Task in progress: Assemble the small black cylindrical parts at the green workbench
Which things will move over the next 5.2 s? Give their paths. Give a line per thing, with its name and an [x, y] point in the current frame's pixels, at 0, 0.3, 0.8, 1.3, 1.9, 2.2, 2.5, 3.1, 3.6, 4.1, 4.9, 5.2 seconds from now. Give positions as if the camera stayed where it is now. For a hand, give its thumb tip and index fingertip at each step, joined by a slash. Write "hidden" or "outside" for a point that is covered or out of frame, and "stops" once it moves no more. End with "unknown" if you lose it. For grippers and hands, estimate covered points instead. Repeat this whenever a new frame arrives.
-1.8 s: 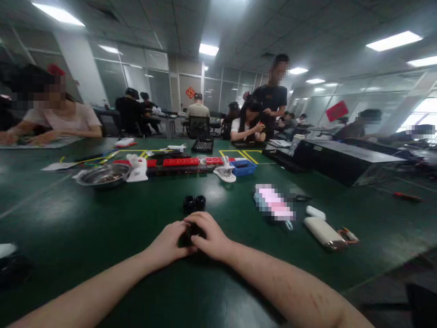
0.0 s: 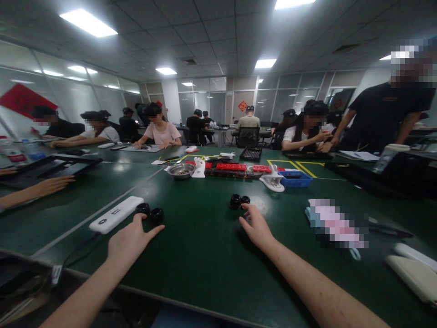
black cylindrical part: [235, 201] [235, 201] [235, 200] [230, 224] [233, 228] stops
left hand: [162, 225]/[143, 218] [215, 220]/[209, 213] [241, 206]/[233, 199] [234, 237]/[229, 223] [239, 246]/[235, 229] [239, 246]/[236, 227] [238, 246]/[234, 228] stops
right hand: [242, 217]/[240, 206] [244, 216]/[243, 204] [248, 214]/[246, 203] [244, 215]/[244, 205] [237, 229]/[234, 211] [239, 230]/[233, 216] [234, 230]/[235, 215] [233, 230]/[236, 222] [235, 231]/[235, 222] [235, 236]/[232, 222] [232, 232]/[237, 216] [237, 232]/[233, 210]

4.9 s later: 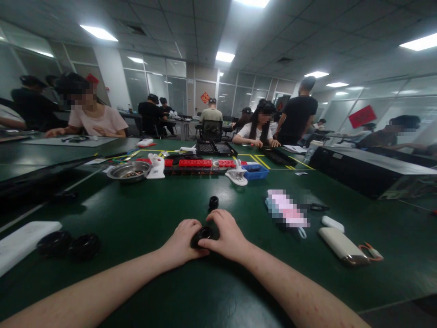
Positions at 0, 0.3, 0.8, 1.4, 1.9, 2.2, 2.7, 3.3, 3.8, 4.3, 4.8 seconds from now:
right hand: [201, 244]/[206, 222] [206, 242]/[200, 217] [202, 243]/[199, 219] [203, 239]/[205, 222] [203, 239]/[207, 222] [211, 240]/[198, 224] [209, 238]/[202, 228] [205, 241]/[204, 215] [202, 247]/[205, 220] [202, 245]/[204, 224] [203, 241]/[203, 224]

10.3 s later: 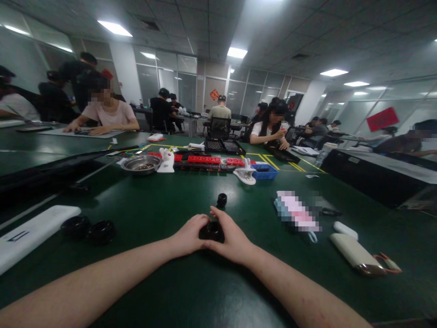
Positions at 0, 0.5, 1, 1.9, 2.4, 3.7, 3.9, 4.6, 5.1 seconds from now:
right hand: [206, 245]/[210, 209] [212, 238]/[215, 205] [217, 236]/[213, 208] [219, 238]/[210, 213] [219, 234]/[213, 211] [214, 235]/[214, 212] [214, 232]/[215, 213] [217, 238]/[207, 218] [214, 233]/[211, 217]

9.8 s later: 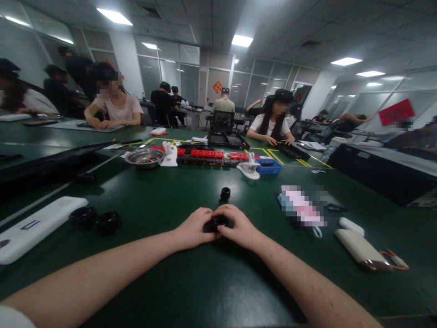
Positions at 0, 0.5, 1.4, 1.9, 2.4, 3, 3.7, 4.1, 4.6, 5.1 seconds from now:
right hand: [219, 227]/[214, 218] [221, 230]/[211, 216] [216, 228]/[220, 218] [216, 227]/[220, 214] [217, 227]/[221, 214] [216, 228]/[223, 215] [223, 223]/[217, 210] [220, 223]/[217, 216] [222, 231]/[213, 213] [224, 231]/[215, 209]

